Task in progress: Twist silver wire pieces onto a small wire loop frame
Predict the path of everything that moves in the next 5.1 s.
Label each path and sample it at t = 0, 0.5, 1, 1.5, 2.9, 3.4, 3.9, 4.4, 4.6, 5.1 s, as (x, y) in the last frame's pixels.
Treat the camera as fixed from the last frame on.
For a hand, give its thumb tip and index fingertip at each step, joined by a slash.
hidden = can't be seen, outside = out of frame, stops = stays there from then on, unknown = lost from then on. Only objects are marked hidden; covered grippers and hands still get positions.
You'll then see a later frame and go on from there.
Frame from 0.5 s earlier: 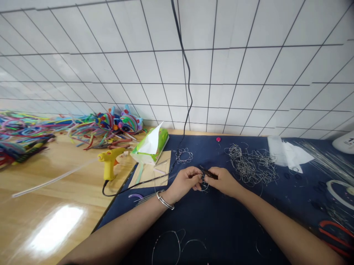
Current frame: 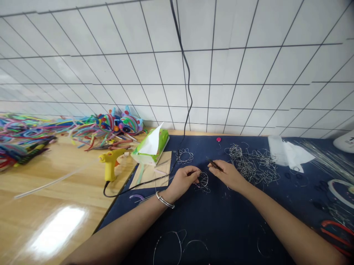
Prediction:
small dark pliers: (216, 166) (210, 172) stops
left hand: (200, 173)/(202, 174) (201, 174)/(203, 175) (205, 178)/(206, 180) (205, 176)/(205, 179) (199, 173)/(202, 175) stops
right hand: (212, 169)/(211, 170) (208, 176)/(214, 181) (209, 179)/(214, 183) (210, 178)/(215, 182) (214, 174)/(216, 174) (215, 173)/(217, 175) (212, 174)/(216, 176) stops

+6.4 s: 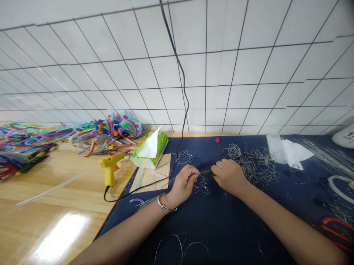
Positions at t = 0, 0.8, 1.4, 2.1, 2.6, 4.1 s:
left hand: (196, 175)/(199, 178) (196, 176)/(200, 177) (195, 177)/(200, 177) (197, 177)/(201, 177) (199, 176)/(201, 179) (194, 170)/(195, 170)
right hand: (214, 173)/(217, 174) (218, 169)/(219, 173) (218, 172)/(219, 176) (214, 176)/(218, 178) (211, 182)/(219, 182) (206, 176)/(213, 179)

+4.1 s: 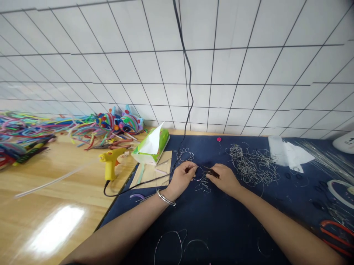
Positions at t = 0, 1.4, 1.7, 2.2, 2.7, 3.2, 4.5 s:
small dark pliers: (212, 173) (216, 173) (217, 172) (214, 182) (216, 178) (210, 175) (212, 169)
right hand: (208, 175)/(214, 178) (225, 169)/(224, 174) (222, 172)/(224, 174) (215, 189)/(223, 192) (214, 185)/(221, 189) (212, 177)/(217, 177) (222, 169)/(222, 173)

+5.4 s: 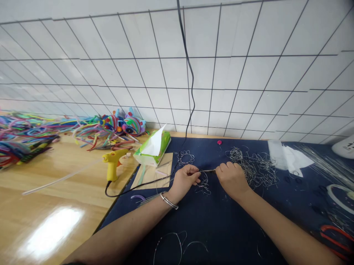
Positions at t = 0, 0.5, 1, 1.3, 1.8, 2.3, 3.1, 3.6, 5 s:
left hand: (200, 173)/(199, 172) (200, 175)/(201, 174) (199, 173)/(200, 174) (200, 174)/(202, 174) (199, 175)/(202, 176) stops
right hand: (222, 170)/(222, 175) (216, 174)/(221, 177) (215, 175)/(219, 177) (216, 172)/(220, 174) stops

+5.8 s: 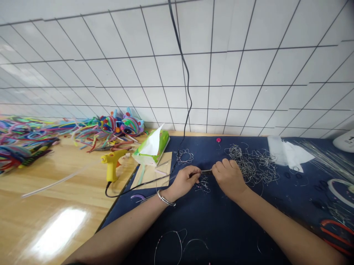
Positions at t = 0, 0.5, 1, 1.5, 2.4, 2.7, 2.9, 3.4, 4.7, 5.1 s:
small silver wire loop frame: (200, 179) (200, 180) (200, 180) (199, 180) (197, 184) (196, 188) (197, 188) (200, 183) (200, 177) (202, 177)
left hand: (199, 175)/(201, 175) (199, 176)/(202, 176) (199, 176)/(202, 176) (199, 176)/(201, 177) (199, 179)/(202, 180) (199, 182)/(200, 183) (199, 180)/(200, 182) (199, 176)/(200, 179) (198, 172)/(200, 174) (199, 172)/(200, 175)
right hand: (218, 169)/(217, 173) (217, 169)/(217, 173) (217, 170)/(218, 173) (217, 170)/(218, 174) (213, 172)/(216, 175) stops

